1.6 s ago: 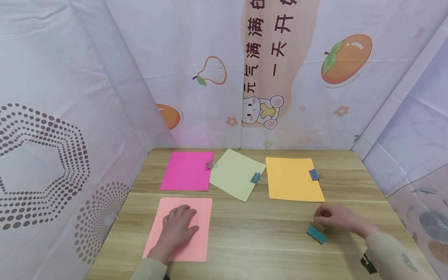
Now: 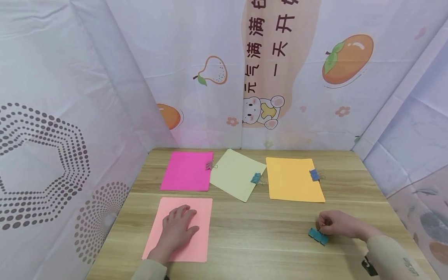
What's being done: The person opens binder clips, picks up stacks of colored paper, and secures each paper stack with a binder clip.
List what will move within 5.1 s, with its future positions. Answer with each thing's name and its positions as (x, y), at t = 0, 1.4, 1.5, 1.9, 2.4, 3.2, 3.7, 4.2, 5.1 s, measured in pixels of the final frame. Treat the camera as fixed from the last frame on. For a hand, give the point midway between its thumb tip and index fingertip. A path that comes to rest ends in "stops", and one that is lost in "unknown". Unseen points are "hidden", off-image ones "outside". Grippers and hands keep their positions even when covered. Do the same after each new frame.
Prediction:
teal binder clip: (318, 236) (309, 226) (309, 226) (308, 225) (304, 222) (301, 220) stops
right hand: (323, 233) (316, 225) (316, 225) (314, 224) (312, 222) (309, 220) (309, 220) (312, 224) (310, 230)

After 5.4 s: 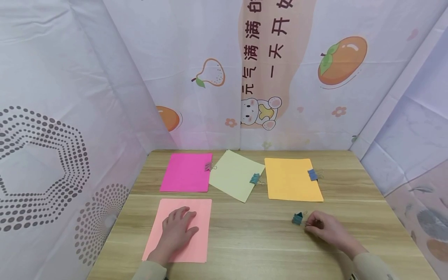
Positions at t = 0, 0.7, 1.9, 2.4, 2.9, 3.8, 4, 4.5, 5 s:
left hand: (193, 224) (193, 224) (194, 223) (193, 224) (193, 224) (172, 213) (168, 214) (165, 216) (165, 218)

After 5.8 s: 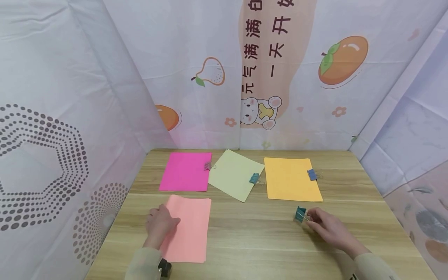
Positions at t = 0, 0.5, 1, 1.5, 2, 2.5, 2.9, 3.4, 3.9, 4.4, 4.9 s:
teal binder clip: (300, 214) (302, 215) (301, 216) (301, 216) (299, 215) (297, 214) (296, 213) (292, 211) (288, 208) (281, 206) (273, 205)
salmon pink paper stack: (183, 229) (184, 229) (183, 231) (183, 232) (184, 231) (189, 229) (197, 225) (209, 221) (217, 220) (222, 221) (225, 222)
left hand: (167, 219) (167, 219) (162, 214) (155, 214) (159, 216) (165, 212) (173, 207) (182, 205) (190, 207) (194, 206) (198, 207)
right hand: (307, 221) (309, 222) (307, 222) (308, 223) (307, 222) (305, 220) (303, 219) (300, 218) (296, 214) (289, 212) (281, 210)

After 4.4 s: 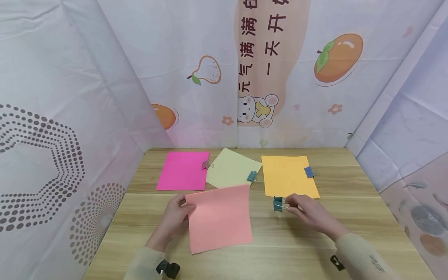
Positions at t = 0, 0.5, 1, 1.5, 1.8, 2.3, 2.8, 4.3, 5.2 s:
teal binder clip: (279, 204) (271, 203) (265, 202) (262, 203) (260, 204) (260, 202) (259, 203) (253, 206) (224, 201)
salmon pink paper stack: (220, 219) (223, 221) (226, 222) (229, 223) (229, 224) (231, 223) (230, 222) (222, 225) (196, 223)
left hand: (192, 205) (196, 205) (199, 205) (202, 206) (203, 207) (204, 206) (203, 205) (197, 205) (170, 203)
right hand: (287, 209) (278, 207) (273, 206) (269, 206) (268, 207) (266, 208) (264, 209) (265, 205) (283, 206)

